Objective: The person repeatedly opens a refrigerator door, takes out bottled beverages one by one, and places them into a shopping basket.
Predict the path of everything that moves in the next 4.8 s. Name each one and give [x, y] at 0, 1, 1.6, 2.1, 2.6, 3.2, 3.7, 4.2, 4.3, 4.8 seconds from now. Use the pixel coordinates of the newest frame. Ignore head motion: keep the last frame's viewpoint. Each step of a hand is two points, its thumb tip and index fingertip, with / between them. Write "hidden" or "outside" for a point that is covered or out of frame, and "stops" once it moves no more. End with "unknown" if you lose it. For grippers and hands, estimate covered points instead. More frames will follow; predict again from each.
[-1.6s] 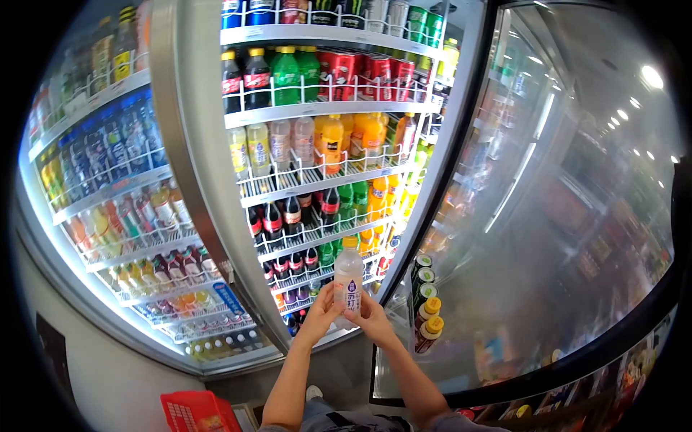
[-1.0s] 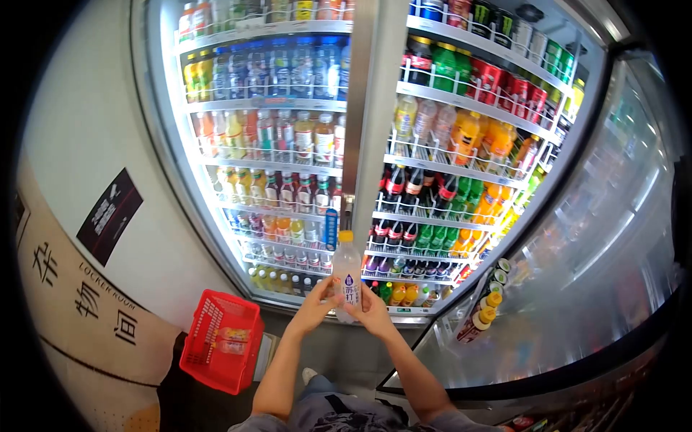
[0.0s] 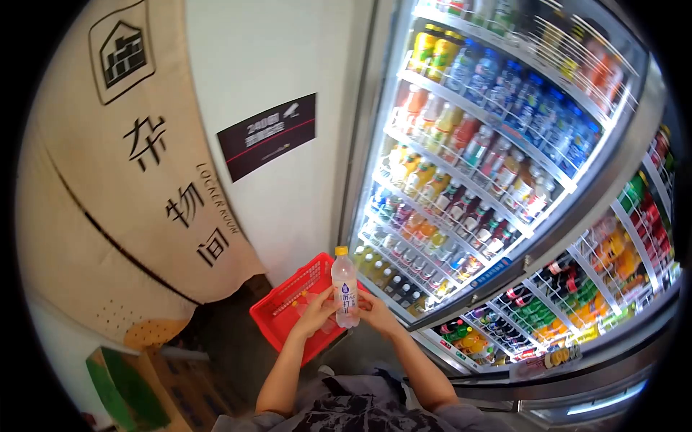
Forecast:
glass refrigerator door: [611, 335] [611, 335] [611, 335] [611, 335] [611, 335] [611, 335] [611, 335] [634, 273] [633, 274] [622, 273]
clear soda water bottle with yellow cap: [345, 288] [295, 317] [304, 323] stops
left hand: [341, 305]/[340, 290] [299, 324]/[292, 322] [308, 330]/[305, 327] [309, 328]/[301, 328] [300, 313]/[299, 308] [420, 263]/[422, 259] [513, 273]/[516, 267] [513, 278]/[516, 274] [509, 279]/[512, 277] [470, 289]/[476, 289]
right hand: [351, 310]/[350, 291] [308, 324]/[299, 312] [310, 328]/[308, 319] [313, 325]/[310, 319] [329, 301]/[326, 297] [451, 268]/[446, 261] [544, 292]/[543, 285] [538, 277]/[523, 284] [536, 277]/[523, 286] [537, 277]/[529, 286]

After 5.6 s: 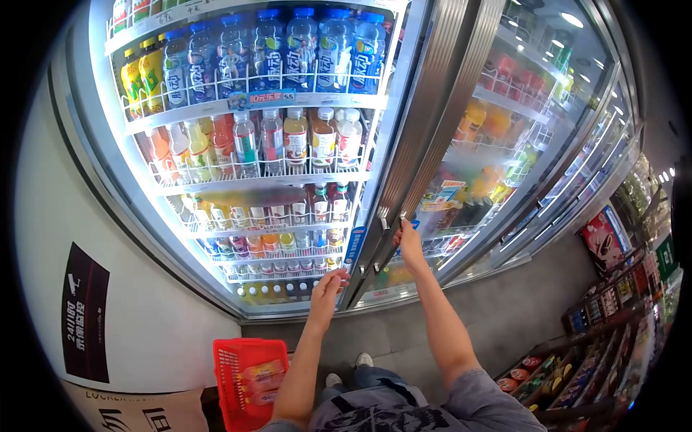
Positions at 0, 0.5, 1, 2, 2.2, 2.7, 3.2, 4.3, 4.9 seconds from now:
glass refrigerator door: [492, 157] [486, 147] [499, 177] [576, 247] [597, 248] stops
orange juice bottle with black label: [471, 121] [471, 121] [471, 121] [471, 121] [471, 121] [471, 121] [471, 121] [475, 123] [505, 136]
left hand: [337, 279]/[345, 273] [347, 312]/[355, 302] [391, 339]/[398, 329] [528, 375]/[531, 371] [520, 346]/[523, 335] [493, 279]/[495, 270] [486, 176]/[486, 172] [472, 112]/[474, 117] [500, 146]/[496, 128]
right hand: [404, 220]/[401, 233] [404, 220]/[400, 235] [433, 274]/[423, 292] [561, 351]/[561, 341] [569, 338]/[569, 328] [522, 268]/[521, 260] [500, 193]/[497, 189] [488, 123]/[480, 124] [513, 140]/[518, 132]

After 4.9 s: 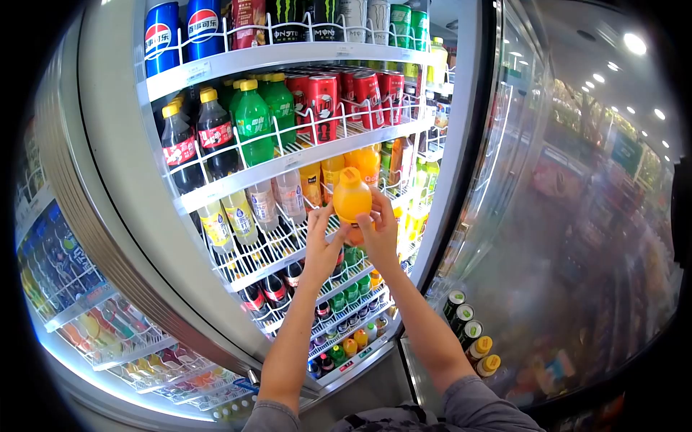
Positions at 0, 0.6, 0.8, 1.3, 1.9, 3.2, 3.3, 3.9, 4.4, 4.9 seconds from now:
orange juice bottle with black label: [351, 205] [395, 294] [408, 318] [395, 397] outside hidden hidden outside outside outside
left hand: [347, 226]/[333, 202] [388, 284]/[393, 271] [397, 311]/[402, 294] [382, 406]/[387, 381] outside unknown
right hand: [361, 211]/[368, 191] [400, 293]/[404, 267] [415, 319]/[414, 292] [403, 403]/[389, 379] outside unknown

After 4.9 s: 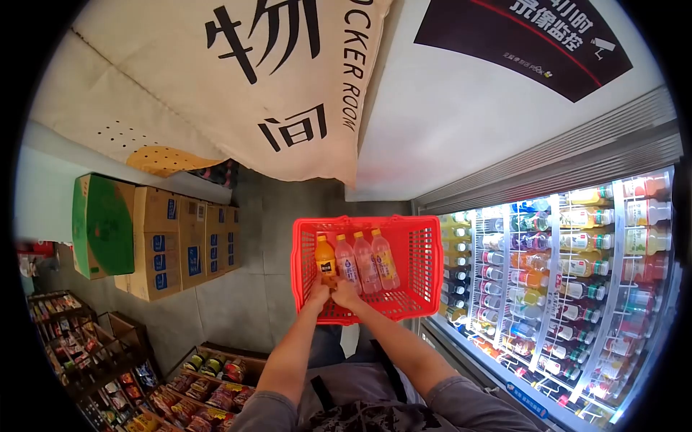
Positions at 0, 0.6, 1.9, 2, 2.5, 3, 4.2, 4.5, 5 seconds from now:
left hand: [326, 286]/[321, 270] [340, 281]/[347, 274] unknown
right hand: [329, 287]/[331, 276] [387, 292]/[385, 279] outside outside outside outside unknown

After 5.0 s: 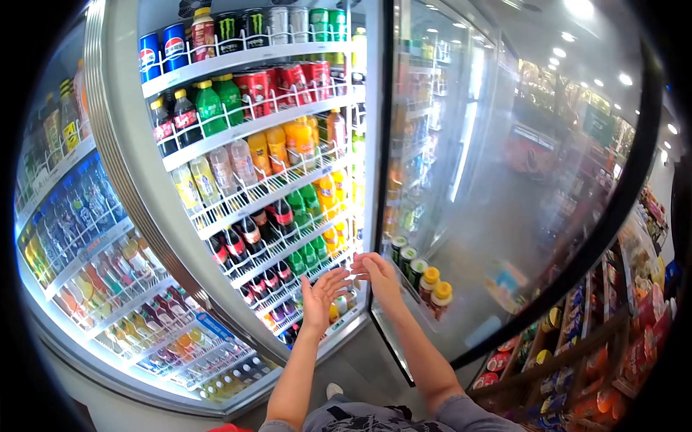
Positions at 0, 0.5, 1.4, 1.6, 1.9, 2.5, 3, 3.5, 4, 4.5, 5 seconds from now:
Qoo orange drink bottle: [303, 141] [303, 141] [301, 140] [302, 141] [309, 141] [315, 172] [340, 241] [338, 276] [270, 344] [199, 399] outside
left hand: [302, 275]/[342, 271] [261, 200]/[288, 196] [278, 126]/[288, 129] [280, 130]/[292, 134] [290, 135]/[303, 132] [305, 168]/[302, 157] [329, 236]/[333, 231] [328, 286]/[325, 268] [267, 364]/[258, 352] [201, 416]/[191, 404] outside
right hand: [367, 260]/[356, 260] [329, 189]/[319, 190] [314, 123]/[314, 126] [310, 124]/[307, 129] [317, 134]/[315, 132] [319, 171]/[325, 153] [331, 244]/[339, 235] [337, 284]/[336, 270] [272, 359]/[265, 346] [204, 412]/[193, 396] outside

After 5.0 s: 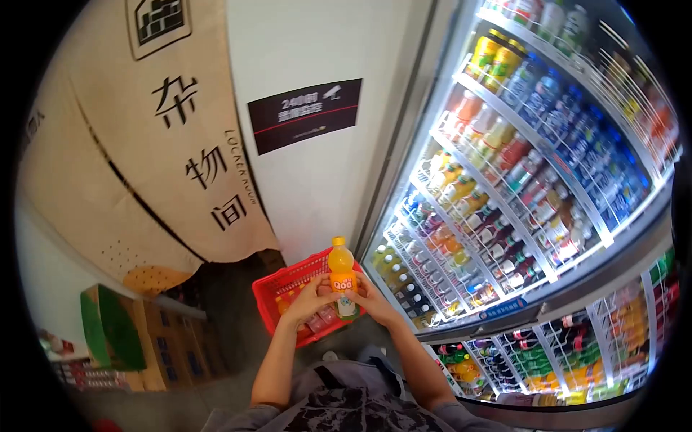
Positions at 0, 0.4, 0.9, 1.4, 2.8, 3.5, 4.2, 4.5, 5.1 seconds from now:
glass refrigerator door: [584, 416] [584, 416] [584, 416] [584, 416] [584, 416] hidden [633, 351] [627, 365] hidden
Qoo orange drink bottle: [343, 279] [326, 283] [335, 283] [337, 283] [341, 290] stops
left hand: [341, 295]/[337, 278] [326, 295]/[320, 286] [338, 289]/[333, 287] [345, 300]/[342, 294] [467, 279]/[472, 276] [514, 337]/[518, 336] [487, 325]/[491, 328] [490, 342]/[495, 345] [494, 418]/[502, 412]
right hand: [347, 294]/[349, 273] [331, 291]/[327, 282] [339, 287]/[343, 280] [343, 297]/[343, 293] [505, 298]/[497, 287] [538, 332]/[535, 333] [542, 333]/[525, 349] [533, 358]/[513, 363] outside

